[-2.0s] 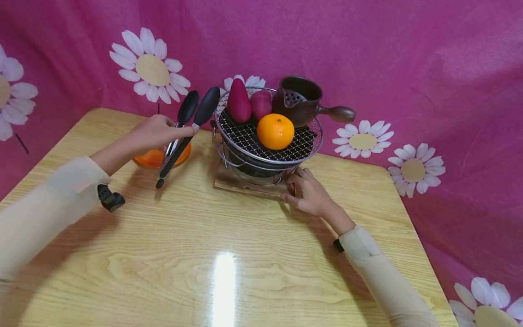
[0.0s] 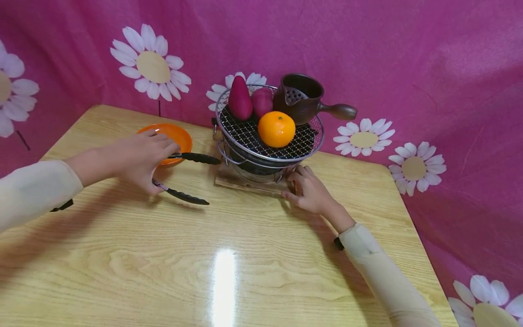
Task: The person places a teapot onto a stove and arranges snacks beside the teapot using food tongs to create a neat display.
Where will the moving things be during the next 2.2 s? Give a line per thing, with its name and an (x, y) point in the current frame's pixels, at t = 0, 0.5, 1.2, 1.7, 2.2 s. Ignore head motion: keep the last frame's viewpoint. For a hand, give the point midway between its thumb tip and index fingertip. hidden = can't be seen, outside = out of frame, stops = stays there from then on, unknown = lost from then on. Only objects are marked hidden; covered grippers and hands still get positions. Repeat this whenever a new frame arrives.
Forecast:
black-tipped metal food tongs: (160, 170) (165, 181) (154, 186) stops
left hand: (179, 171) (184, 180) (174, 187) stops

